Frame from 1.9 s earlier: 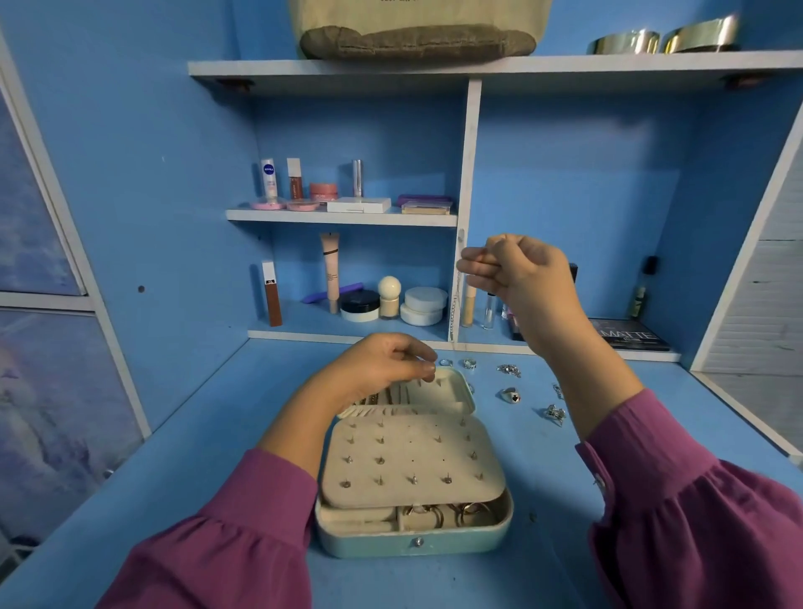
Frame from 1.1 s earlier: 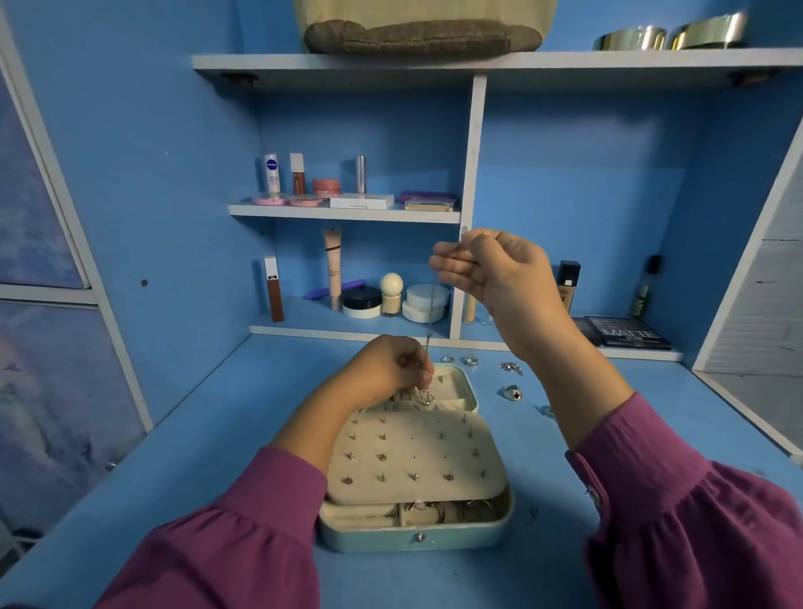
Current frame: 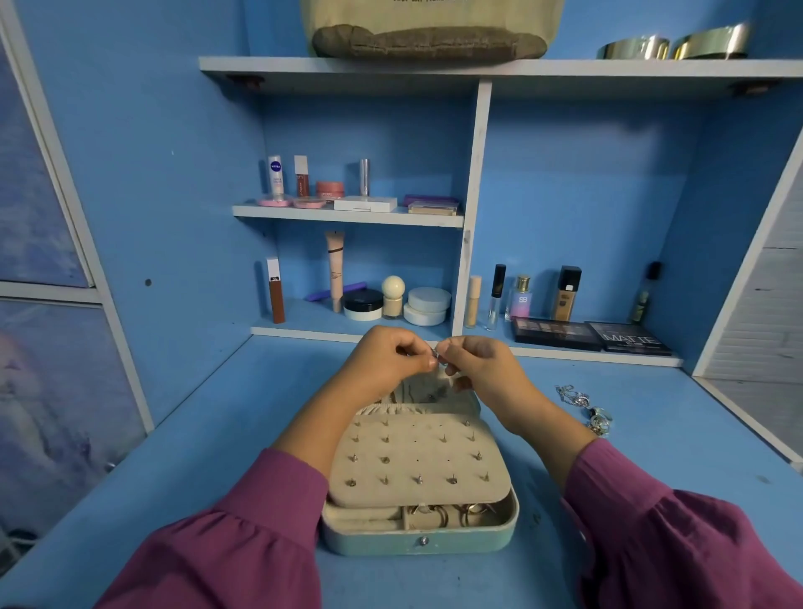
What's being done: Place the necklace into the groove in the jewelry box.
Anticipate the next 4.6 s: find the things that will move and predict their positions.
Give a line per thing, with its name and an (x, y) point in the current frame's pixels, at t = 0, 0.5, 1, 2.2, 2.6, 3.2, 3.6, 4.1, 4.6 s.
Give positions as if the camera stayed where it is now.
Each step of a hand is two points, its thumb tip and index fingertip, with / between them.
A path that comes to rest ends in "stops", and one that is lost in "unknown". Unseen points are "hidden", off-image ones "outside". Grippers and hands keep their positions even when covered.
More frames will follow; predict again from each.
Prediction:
thin silver pendant necklace: (437, 372) (431, 374) (431, 379) (425, 381) (426, 390) (425, 393) hidden hidden hidden
left hand: (436, 360)/(436, 360) (430, 353)/(433, 356) (432, 359)/(432, 363) (416, 373)/(431, 365) (420, 371)/(432, 370) (419, 374)/(429, 376) (419, 382)/(429, 394) (430, 400)/(426, 403) (427, 393)/(423, 396)
right hand: (441, 343)/(431, 354) (432, 362)/(432, 350) (436, 366)/(435, 357) (428, 357)/(426, 356) (431, 364)/(422, 362) (435, 371)/(446, 388) (447, 385)/(436, 394) (451, 397)/(448, 401) (439, 368)/(444, 398)

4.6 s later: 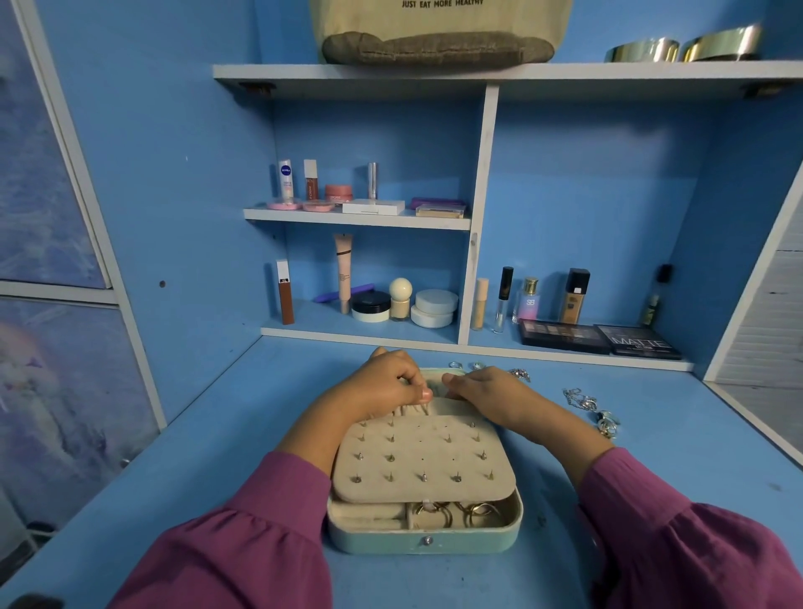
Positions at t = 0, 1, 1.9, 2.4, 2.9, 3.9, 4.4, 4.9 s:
left hand: (433, 395)/(429, 397) (432, 396)/(437, 398) (437, 405)/(433, 409) (435, 408)/(430, 404) (421, 390)/(435, 388) (437, 404)/(438, 399) (432, 358)/(436, 355) (427, 353)/(434, 345)
right hand: (445, 370)/(450, 400) (443, 370)/(442, 398) (430, 382)/(451, 409) (434, 382)/(447, 406) (458, 372)/(441, 391) (460, 378)/(455, 379) (504, 345)/(499, 351) (517, 371)/(516, 367)

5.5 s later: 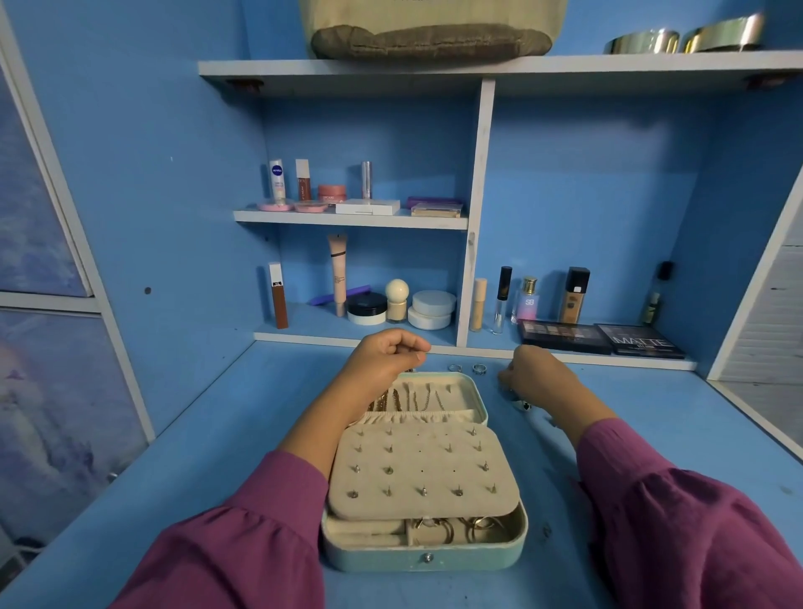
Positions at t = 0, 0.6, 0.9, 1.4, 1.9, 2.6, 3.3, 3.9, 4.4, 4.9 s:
silver charm chain necklace: hidden (495, 349) (480, 338) (443, 361) (416, 365) (441, 341) (448, 348) (417, 371) (452, 367) (461, 364)
left hand: (422, 352)/(429, 344) (427, 361)/(434, 352) (429, 359)/(437, 349) (437, 351)/(440, 345) (413, 326)/(418, 328) (402, 327)/(404, 327) (390, 316)/(391, 320) (371, 303)/(375, 306) (406, 313)/(408, 319) (444, 351)/(440, 354)
right hand: (503, 373)/(515, 380) (517, 296)/(506, 316) (498, 273)/(488, 293) (441, 318)/(442, 336) (444, 352)/(444, 357) (465, 331)/(462, 336) (471, 332)/(461, 340) (458, 353)/(458, 355) (469, 328)/(467, 323) (465, 304)/(464, 295)

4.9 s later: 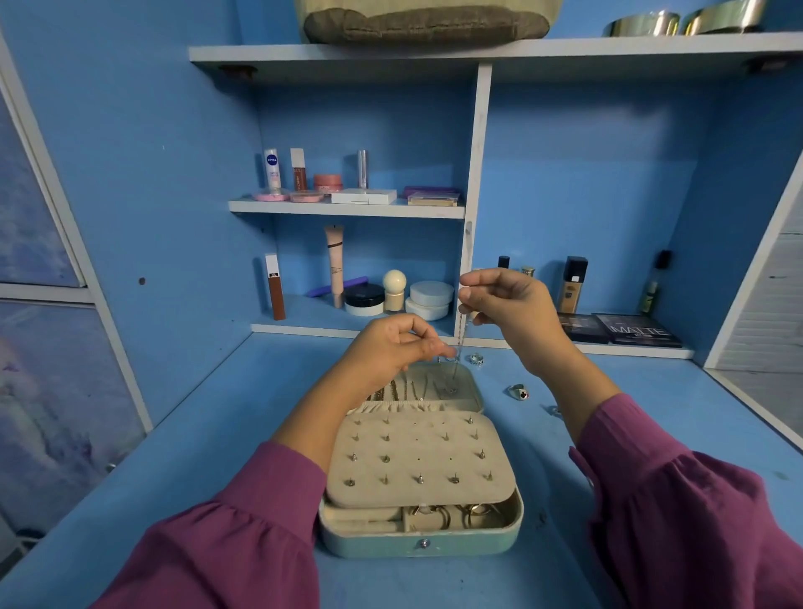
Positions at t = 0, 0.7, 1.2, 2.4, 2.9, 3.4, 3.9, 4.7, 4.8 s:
silver charm chain necklace: (458, 353) (453, 366) (451, 385) (449, 396) (446, 396) (447, 396) (446, 395) (452, 385) (452, 384)
left hand: (441, 340)/(436, 343) (444, 359)/(445, 358) (432, 374)/(445, 372) (445, 402)/(452, 402) (441, 400)/(443, 404) (442, 401)/(443, 405) (443, 401)/(445, 405) (441, 388)/(434, 394) (441, 387)/(438, 393)
right hand: (462, 293)/(461, 284) (454, 316)/(455, 312) (458, 363)/(452, 360) (448, 400)/(450, 398) (442, 393)/(447, 384) (443, 393)/(448, 385) (443, 393)/(448, 385) (448, 356)/(448, 384) (462, 340)/(454, 375)

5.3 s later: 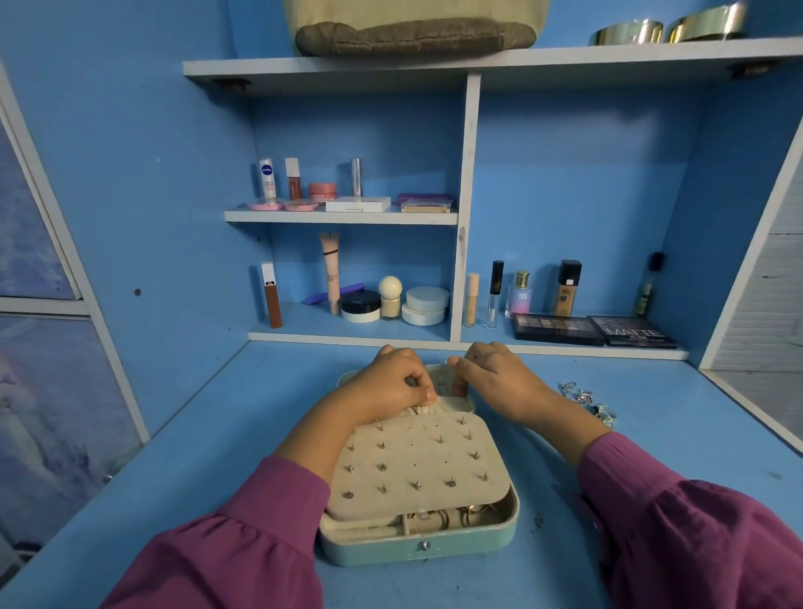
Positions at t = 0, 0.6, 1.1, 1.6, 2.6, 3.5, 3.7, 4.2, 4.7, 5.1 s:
long thin silver necklace: (575, 393) (575, 393) (575, 393) (575, 393) (575, 393) (575, 393) (572, 390) (565, 381) (557, 371) (560, 344)
left hand: (435, 393)/(435, 398) (437, 394)/(436, 399) (434, 393)/(433, 397) (433, 402)/(434, 402) (406, 394)/(411, 391) (428, 388)/(441, 384) (430, 380)/(441, 374) (431, 367)/(441, 361) (427, 351)/(439, 340) (424, 355)/(436, 342)
right hand: (450, 353)/(459, 389) (453, 351)/(448, 385) (433, 378)/(445, 393) (439, 396)/(441, 392) (442, 384)/(447, 389) (463, 362)/(456, 363) (514, 344)/(510, 349) (567, 393)/(577, 391) (571, 309)/(558, 325) (587, 242)/(571, 250)

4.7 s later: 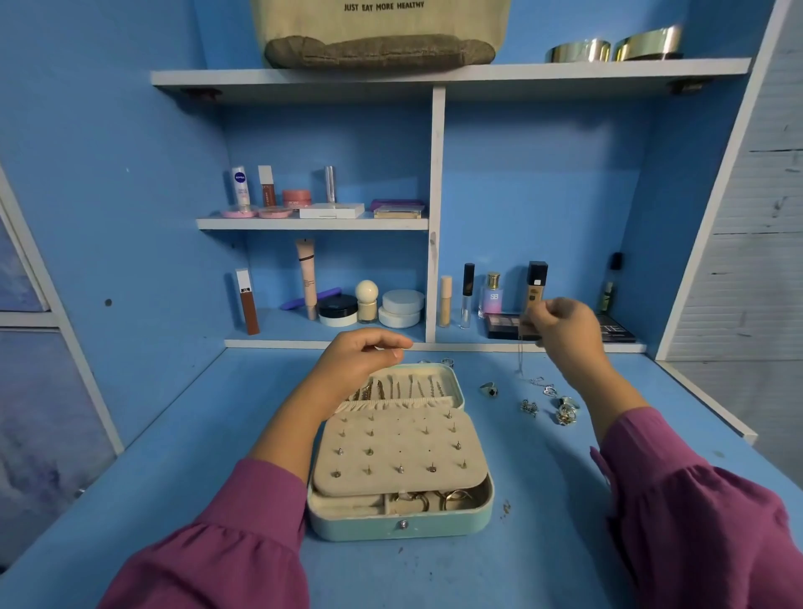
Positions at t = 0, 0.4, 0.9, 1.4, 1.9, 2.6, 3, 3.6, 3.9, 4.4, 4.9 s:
long thin silver necklace: (523, 367) (523, 341) (468, 275) (401, 311) (412, 349) (414, 377) (412, 377) (409, 390) stops
left hand: (401, 352)/(413, 341) (399, 356)/(410, 343) (404, 359)/(409, 342) (408, 371)/(413, 366) (404, 376)/(414, 375) (415, 364)/(416, 355) (411, 356)/(414, 356) (403, 365)/(402, 371) (404, 370)/(404, 372) (401, 373)/(411, 382) (393, 374)/(402, 388)
right hand: (536, 307)/(525, 323) (546, 245)/(533, 253) (506, 156)/(494, 163) (434, 201)/(420, 210) (433, 259)/(426, 268) (427, 344)/(425, 351) (420, 342)/(414, 352) (417, 364)/(414, 365) (426, 365)/(414, 367) (422, 364)/(420, 375) (427, 377)/(433, 397)

